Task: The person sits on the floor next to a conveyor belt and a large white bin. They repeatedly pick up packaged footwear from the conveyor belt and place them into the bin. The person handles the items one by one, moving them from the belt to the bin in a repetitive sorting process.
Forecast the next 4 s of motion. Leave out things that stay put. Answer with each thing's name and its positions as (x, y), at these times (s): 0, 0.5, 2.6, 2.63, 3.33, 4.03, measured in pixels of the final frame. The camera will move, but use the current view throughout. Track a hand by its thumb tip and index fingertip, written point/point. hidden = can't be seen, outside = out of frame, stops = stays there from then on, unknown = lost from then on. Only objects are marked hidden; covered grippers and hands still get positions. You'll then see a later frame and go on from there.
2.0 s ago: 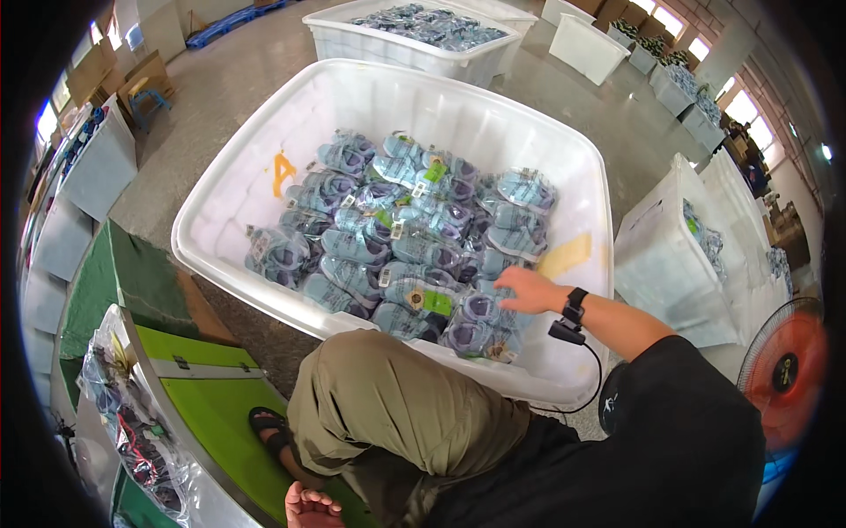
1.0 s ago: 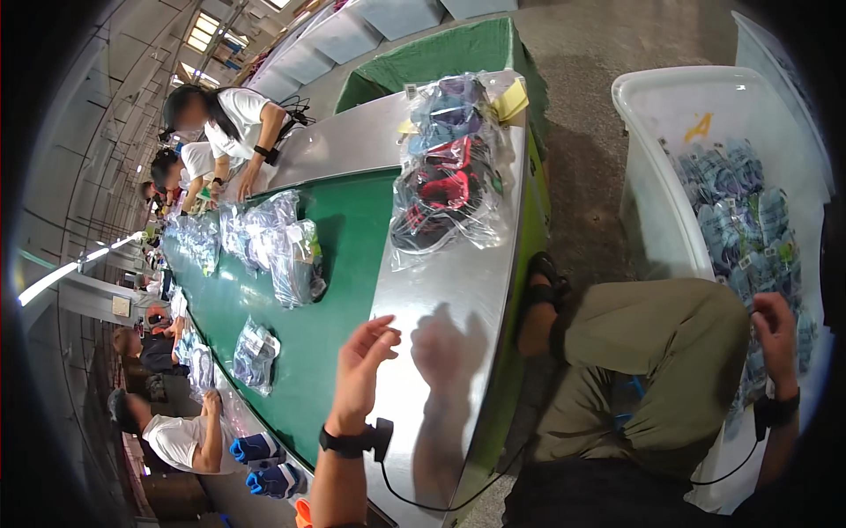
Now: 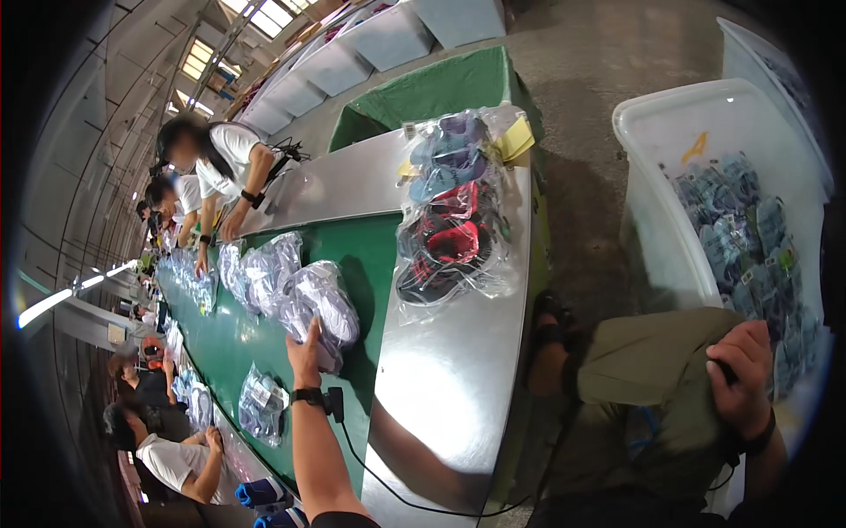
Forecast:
bagged pair of light blue shoes: (321, 312) (339, 333) (776, 374) (764, 384) hidden hidden
bagged pair of light blue shoes: (262, 403) (262, 403) (262, 403) (262, 403) (262, 403) (292, 411)
left hand: (314, 320)/(300, 327) (352, 378)/(316, 370) (556, 424)/(556, 402) (556, 424)/(555, 402) (424, 417)/(414, 399) (283, 436)/(282, 437)
right hand: (716, 364)/(719, 356) (706, 374)/(712, 356) (765, 402)/(786, 380) (758, 406)/(777, 384) (774, 354)/(773, 335) (739, 356)/(738, 349)

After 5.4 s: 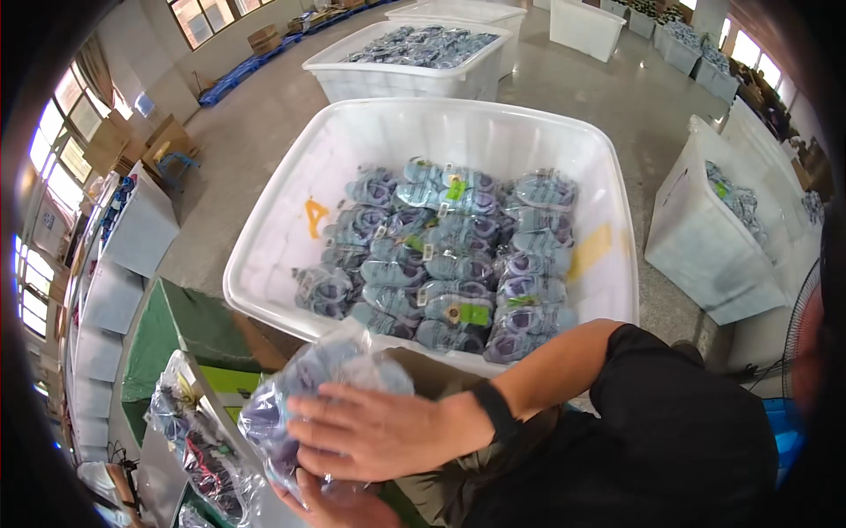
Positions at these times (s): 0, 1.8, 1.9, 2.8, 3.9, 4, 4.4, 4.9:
bagged pair of light blue shoes: (321, 403) hidden hidden hidden (529, 229) stops
bagged pair of light blue shoes: outside outside outside outside (478, 152) (514, 146) (550, 183) (550, 183)
left hand: (298, 482)/(287, 454) outside outside outside (366, 479)/(343, 463) (357, 492)/(340, 479) outside/(312, 523) outside
right hand: (340, 456)/(309, 443) (471, 277)/(456, 258) (464, 292)/(447, 272) (406, 414)/(389, 407) (503, 178)/(505, 129) (533, 171)/(537, 134) (484, 252)/(478, 233) (399, 426)/(371, 420)

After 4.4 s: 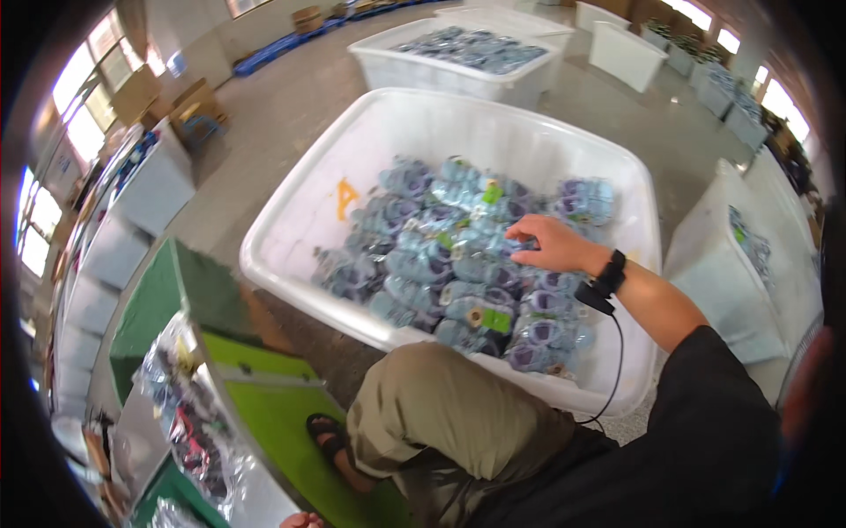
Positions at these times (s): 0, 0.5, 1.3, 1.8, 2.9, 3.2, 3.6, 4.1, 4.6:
bagged pair of light blue shoes: outside outside (197, 527) outside (520, 190) stops
left hand: (314, 524)/(306, 515) outside outside outside (372, 512)/(333, 500) (357, 525)/(333, 512) outside outside outside
right hand: (522, 258)/(518, 239) (426, 423)/(398, 413) (396, 413)/(383, 405) (387, 523)/(291, 495) (508, 213)/(519, 175) (469, 254)/(464, 230) (410, 460)/(362, 448) (396, 453)/(361, 435) (400, 449)/(363, 432)

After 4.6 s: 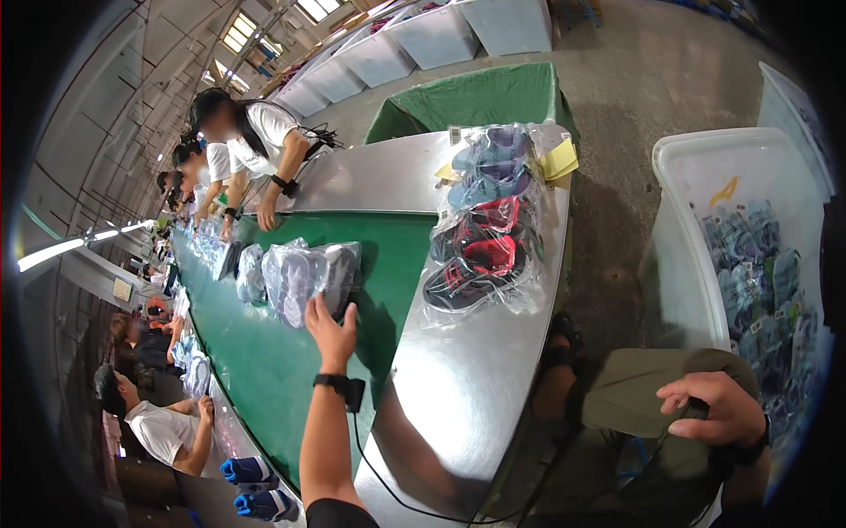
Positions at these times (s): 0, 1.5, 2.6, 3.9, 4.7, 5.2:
bagged pair of light blue shoes: (326, 281) (679, 508) (605, 425) (799, 279) hidden hidden
left hand: (351, 307)/(316, 292) (489, 438)/(542, 422) (554, 460)/(519, 383) (528, 430)/(568, 406) (560, 436)/(579, 412) (393, 356)/(398, 336)
right hand: (671, 434)/(664, 394) (636, 491)/(636, 485) (663, 426)/(654, 381) (797, 302)/(817, 285) (749, 385)/(754, 353) (670, 408)/(670, 381)

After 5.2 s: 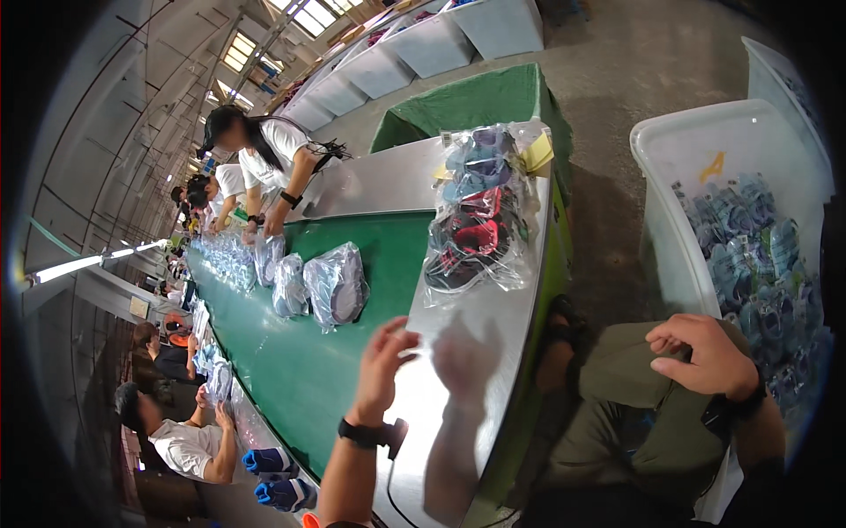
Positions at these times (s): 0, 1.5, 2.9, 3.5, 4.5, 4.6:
bagged pair of light blue shoes: (336, 285) (387, 358) (781, 305) (769, 336) (756, 343) (749, 344)
left hand: (400, 334)/(405, 319) (353, 376)/(345, 360) (457, 390)/(481, 356) (465, 386)/(485, 370) (474, 395)/(486, 379) (475, 402)/(489, 385)
right hand: (657, 368)/(655, 342) (649, 386)/(645, 357) (715, 342)/(751, 261) (745, 362)/(760, 341) (752, 350)/(761, 345) (753, 351)/(761, 346)

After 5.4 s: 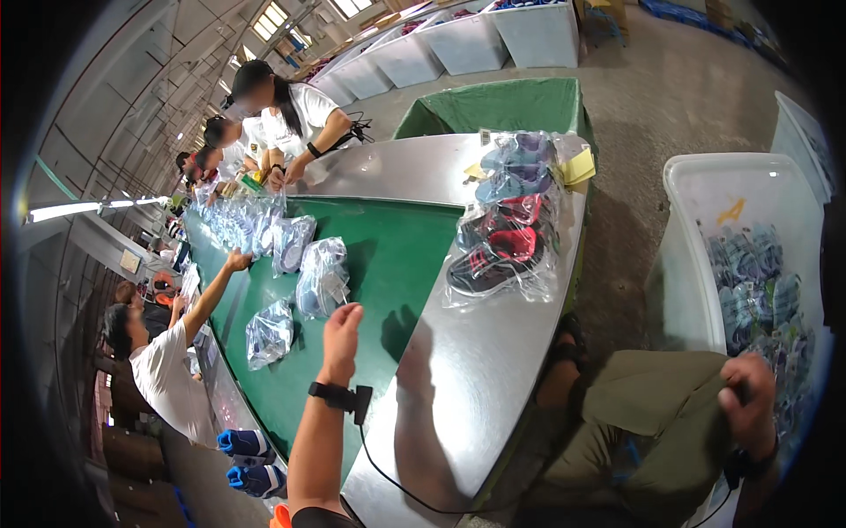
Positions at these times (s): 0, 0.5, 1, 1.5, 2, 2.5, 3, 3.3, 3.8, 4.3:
bagged pair of light blue shoes: (321, 277) (321, 277) (341, 280) (400, 372) (486, 430) (780, 404) (737, 395) (721, 392) (722, 387) hidden
left hand: (358, 310)/(358, 306) (303, 289)/(295, 291) (336, 312)/(328, 316) (341, 382)/(357, 364) (385, 422)/(418, 407) (462, 422)/(509, 410) (464, 387)/(487, 380) (468, 388)/(488, 381) (474, 395)/(482, 390) (372, 374)/(367, 359)
right hand: (725, 393)/(733, 370) (705, 402)/(714, 376) (701, 397)/(711, 375) (696, 402)/(705, 383) (650, 457)/(659, 424) (737, 408)/(786, 349) (721, 412)/(735, 394) (700, 408)/(714, 370) (693, 411)/(705, 381) (760, 361)/(764, 337)

